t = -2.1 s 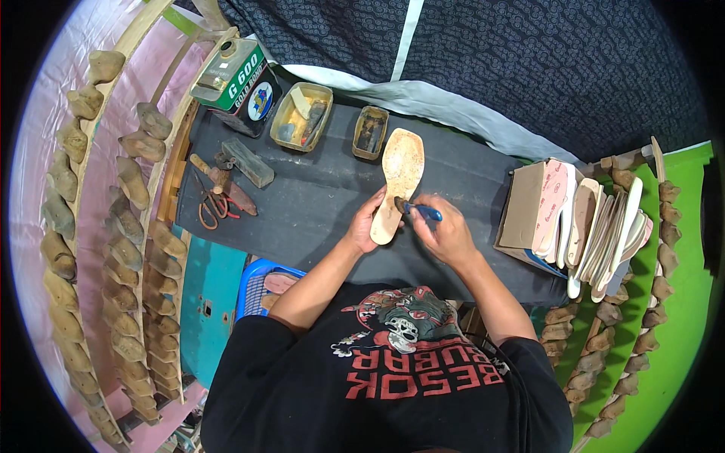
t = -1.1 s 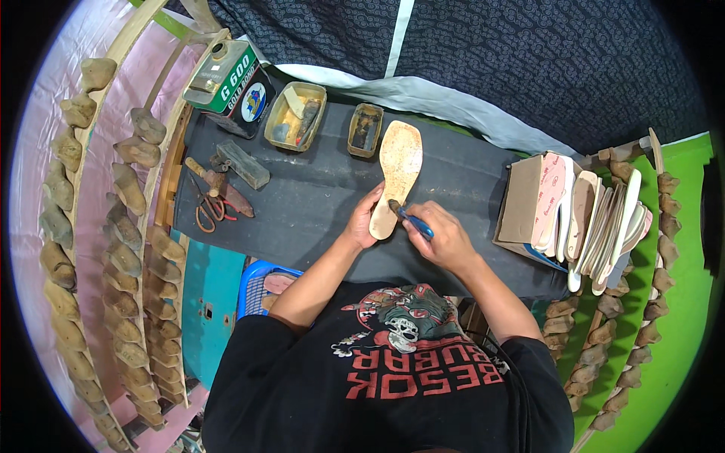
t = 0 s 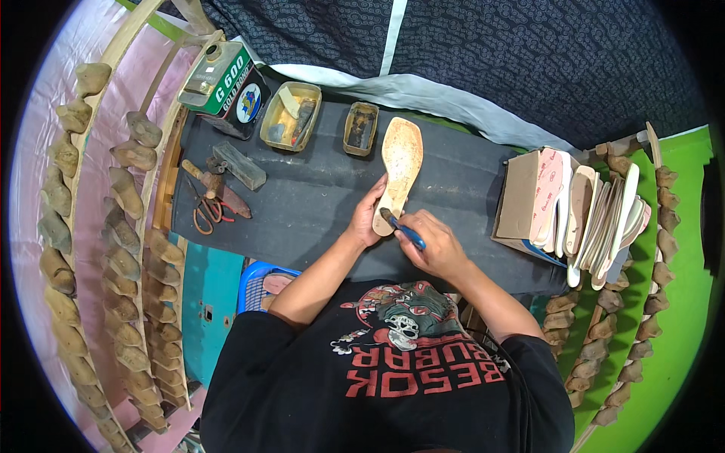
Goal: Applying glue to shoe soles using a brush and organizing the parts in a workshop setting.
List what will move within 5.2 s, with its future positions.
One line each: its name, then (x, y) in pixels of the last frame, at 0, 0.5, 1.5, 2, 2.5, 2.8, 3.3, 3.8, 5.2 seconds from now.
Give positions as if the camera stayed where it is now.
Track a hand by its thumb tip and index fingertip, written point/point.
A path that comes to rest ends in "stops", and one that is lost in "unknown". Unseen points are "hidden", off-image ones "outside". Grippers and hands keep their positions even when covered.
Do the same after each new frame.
tan glue-coated shoe sole: (399, 173) (400, 174) (400, 176) (402, 174) (405, 176) (405, 176) (385, 199) (380, 209) (430, 155)
blue-handled glue brush: (403, 229) (403, 223) (418, 211) (430, 204) (441, 193) (420, 208) (405, 152) (375, 132) (435, 194)
left hand: (382, 188)/(393, 172) (383, 192)/(396, 173) (385, 190)/(394, 170) (385, 190)/(394, 170) (388, 190)/(398, 172) (387, 189)/(396, 171) (370, 210)/(378, 193) (366, 224)/(375, 206) (411, 163)/(423, 150)
right hand: (401, 235)/(404, 222) (402, 232)/(404, 218) (413, 219)/(417, 207) (425, 210)/(430, 199) (436, 198)/(442, 189) (419, 214)/(423, 202) (400, 155)/(404, 149) (371, 134)/(376, 132) (431, 203)/(434, 192)

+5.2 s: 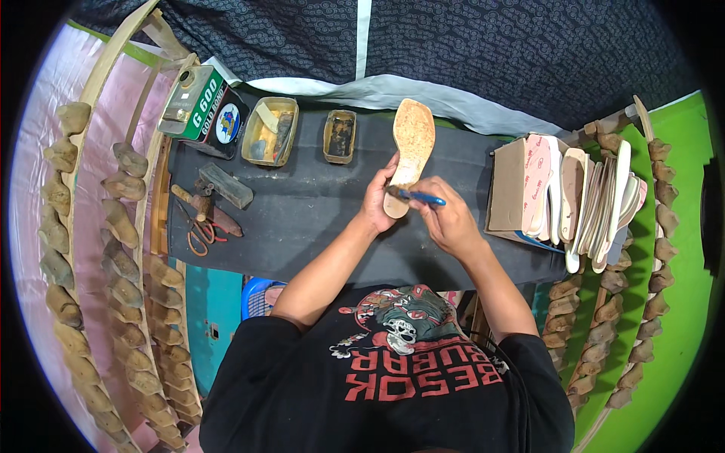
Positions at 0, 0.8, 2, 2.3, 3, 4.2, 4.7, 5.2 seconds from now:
tan glue-coated shoe sole: (411, 155) (405, 154) (396, 151) stops
blue-handled glue brush: (417, 196) (419, 197) (423, 206) (430, 195) (431, 189) (414, 199) (415, 204) (429, 205)
left hand: (393, 166)/(405, 151) (388, 171)/(396, 149) (384, 167)/(388, 145) (386, 168)/(390, 146) (387, 165)/(391, 144) (385, 169)/(399, 156) (389, 170)/(403, 155) (386, 167)/(397, 150)
right hand: (414, 206)/(415, 194) (412, 202)/(415, 194) (417, 208)/(420, 203) (425, 197)/(429, 191) (428, 193)/(431, 188) (407, 204)/(412, 196) (409, 206)/(415, 200) (424, 205)/(428, 199)

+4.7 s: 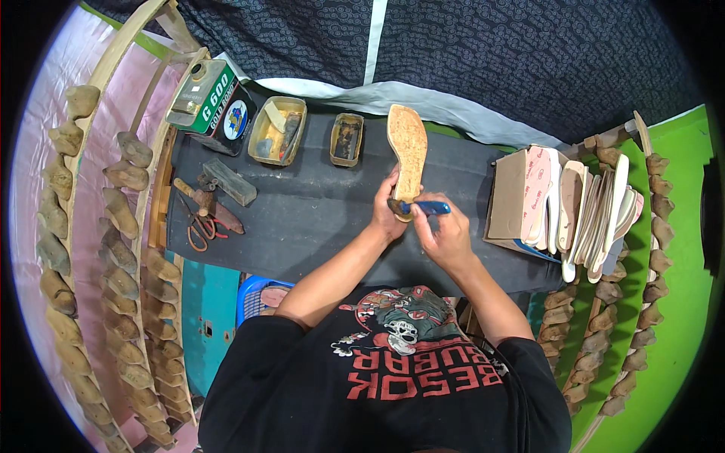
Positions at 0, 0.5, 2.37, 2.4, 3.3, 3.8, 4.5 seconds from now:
tan glue-coated shoe sole: (409, 157) (405, 158) (326, 210) (325, 209) (321, 290) (277, 316) (286, 322)
blue-handled glue brush: (421, 207) (434, 209) (364, 157) stops
left hand: (394, 174)/(409, 160) (391, 172)/(403, 156) (315, 230)/(322, 208) (315, 227)/(321, 205) (322, 304)/(318, 281) (287, 327)/(281, 310) (296, 328)/(299, 321)
right hand: (414, 210)/(421, 204) (429, 210)/(433, 204) (365, 165)/(369, 149) (367, 166)/(372, 149) (342, 282)/(325, 257) (298, 311)/(273, 294) (301, 324)/(291, 316)

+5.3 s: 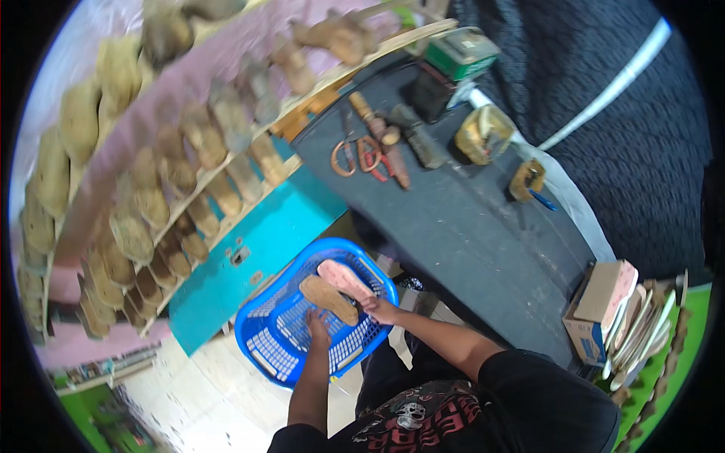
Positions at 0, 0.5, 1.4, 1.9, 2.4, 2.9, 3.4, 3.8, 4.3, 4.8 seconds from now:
pink insole with red print: (620, 294) (620, 294) (620, 294) (616, 290) (614, 283) (625, 286) (640, 284) (620, 284) (635, 322) (636, 330)
white sole with tan underside: (647, 336) (647, 336) (647, 336) (647, 336) (647, 336) (647, 336) (647, 336) (647, 336) (647, 336) (650, 321)
left hand: (316, 309)/(313, 307) (402, 310)/(400, 319) (578, 357)/(564, 363) (567, 325)/(563, 332) (559, 293)/(559, 299) (573, 293)/(572, 297) (616, 296)/(618, 286) (609, 294)/(608, 290) (619, 338)/(623, 326) (626, 342)/(632, 314)
right hand: (364, 309)/(359, 301) (416, 339)/(412, 336) (602, 336)/(603, 334) (598, 315)/(600, 313) (604, 291)/(604, 294) (618, 300)/(619, 298) (645, 295)/(650, 287) (621, 314)/(632, 308) (638, 358)/(636, 361) (635, 349)/(627, 357)

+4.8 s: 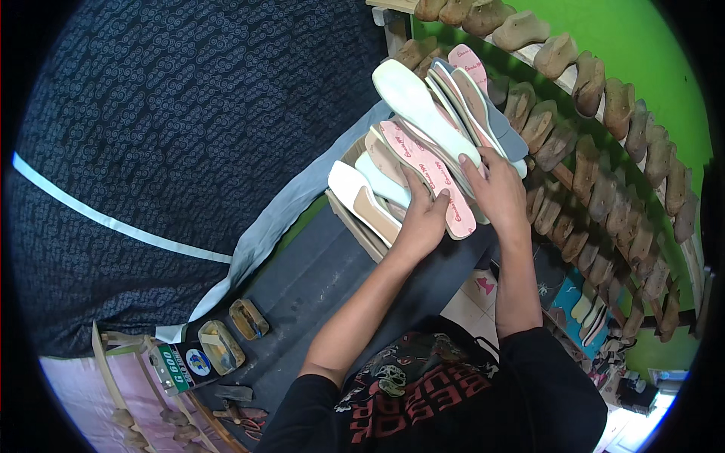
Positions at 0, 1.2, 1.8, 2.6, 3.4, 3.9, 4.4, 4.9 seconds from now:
pink insole with red print: (427, 176) (408, 183) (383, 180) (352, 203) (280, 266) (342, 290) (345, 285) (335, 287)
white sole with tan underside: (426, 114) (403, 132) (376, 128) (345, 146) (259, 212) (332, 257) (343, 254) (342, 256)
bunch of pink and tan insoles: (436, 147) (423, 159) (408, 162) (380, 183) (297, 225) (361, 267) (368, 264) (364, 262)
left hand: (445, 191)/(406, 163) (419, 169)/(409, 168) (407, 162)/(382, 152) (380, 182)/(353, 176) (296, 241)/(274, 231) (354, 274)/(338, 267) (368, 272)/(324, 278) (372, 277)/(332, 261)
right hand: (467, 160)/(481, 159) (430, 182)/(456, 163) (414, 178)/(437, 153) (392, 170)/(406, 133) (302, 235)/(299, 209) (363, 276)/(366, 268) (375, 280)/(382, 269) (378, 298)/(376, 271)

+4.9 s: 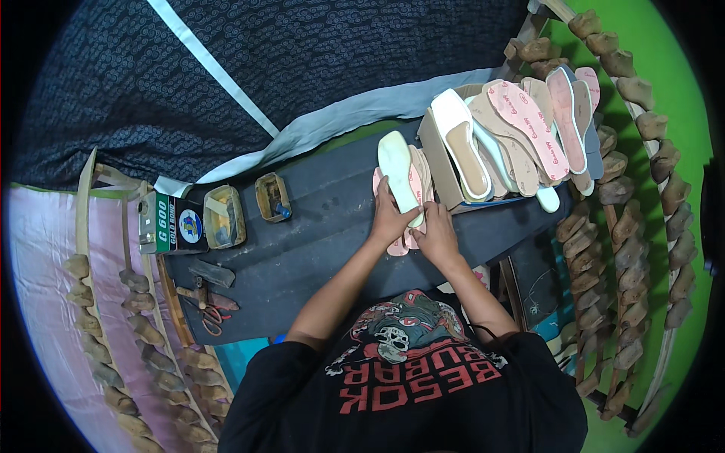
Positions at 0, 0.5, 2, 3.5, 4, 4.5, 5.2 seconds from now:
white sole with tan underside: (400, 177) (386, 182) (386, 187) (370, 220) (373, 227) (341, 243) (315, 258)
left hand: (419, 209)/(385, 178) (403, 206)/(389, 183) (377, 201)/(380, 188) (360, 236)/(366, 216) (339, 207)/(376, 202) (315, 237)/(344, 223) (293, 254)/(316, 237)
right hand: (416, 232)/(428, 205) (416, 226)/(424, 195) (396, 219)/(393, 194) (382, 196)/(376, 191) (371, 198)/(366, 187) (342, 209)/(339, 194) (293, 199)/(291, 191)

